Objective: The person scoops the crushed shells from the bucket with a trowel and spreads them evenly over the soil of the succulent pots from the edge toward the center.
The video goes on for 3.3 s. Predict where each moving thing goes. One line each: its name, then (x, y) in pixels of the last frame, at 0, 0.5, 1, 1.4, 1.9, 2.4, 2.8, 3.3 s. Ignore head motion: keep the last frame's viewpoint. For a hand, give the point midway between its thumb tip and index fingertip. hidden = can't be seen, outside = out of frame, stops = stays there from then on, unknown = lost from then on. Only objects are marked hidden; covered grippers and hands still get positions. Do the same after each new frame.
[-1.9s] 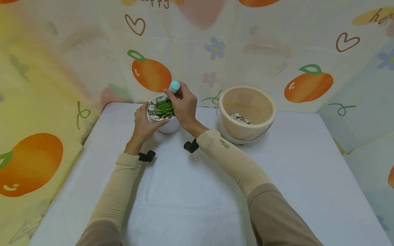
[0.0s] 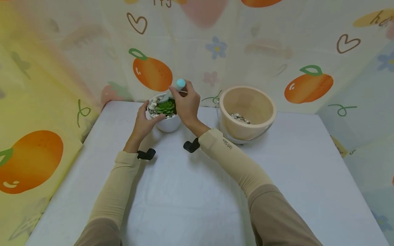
light blue trowel: (174, 91) (178, 91) (184, 89) (191, 90) (202, 88) (227, 85) (245, 84) (265, 85)
left hand: (153, 108) (154, 110) (154, 110) (154, 110) (154, 110) (151, 104) (164, 101) (178, 100)
right hand: (170, 85) (178, 84) (187, 83) (193, 83) (207, 80) (234, 76) (254, 74) (274, 74)

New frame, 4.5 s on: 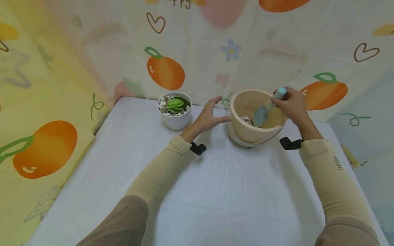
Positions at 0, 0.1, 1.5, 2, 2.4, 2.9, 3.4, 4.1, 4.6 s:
light blue trowel: hidden (269, 107) (262, 113) (256, 111) (256, 111) (256, 110) (258, 108) (263, 105) (271, 103)

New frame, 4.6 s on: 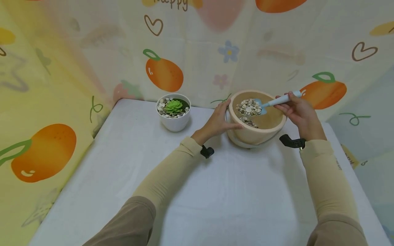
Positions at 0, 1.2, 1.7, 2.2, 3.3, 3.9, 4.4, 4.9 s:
light blue trowel: (270, 103) (273, 104) (272, 104) (267, 100) (250, 94) (235, 92) (222, 90) (209, 91)
left hand: (232, 113) (231, 112) (231, 112) (228, 112) (204, 110) (188, 103) (175, 100) (168, 100)
right hand: (282, 93) (287, 94) (285, 93) (283, 90) (264, 84) (248, 83) (235, 81) (222, 81)

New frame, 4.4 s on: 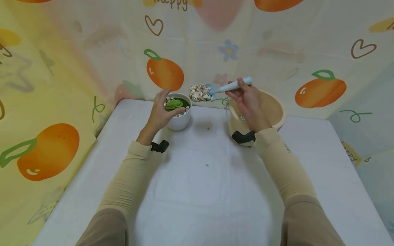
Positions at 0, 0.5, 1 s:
light blue trowel: (222, 89) (209, 90) (200, 93)
left hand: (176, 99) (168, 99) (164, 101)
right hand: (234, 79) (222, 80) (212, 84)

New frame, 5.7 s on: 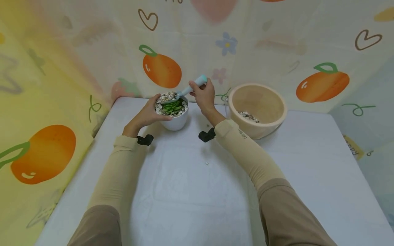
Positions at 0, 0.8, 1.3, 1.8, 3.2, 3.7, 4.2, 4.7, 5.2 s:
right hand: (189, 82) (185, 84) (184, 84) (182, 86) (181, 85) (180, 86) stops

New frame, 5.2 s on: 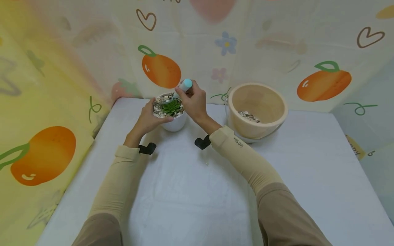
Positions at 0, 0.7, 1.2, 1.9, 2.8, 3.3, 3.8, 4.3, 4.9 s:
light blue trowel: (178, 92) (178, 90) (180, 90) (182, 89) (187, 89) (188, 88) (194, 91) (199, 93) (206, 92)
right hand: (175, 87) (175, 86) (176, 85) (179, 83) (185, 81) (187, 80) (193, 83) (198, 83) (208, 83)

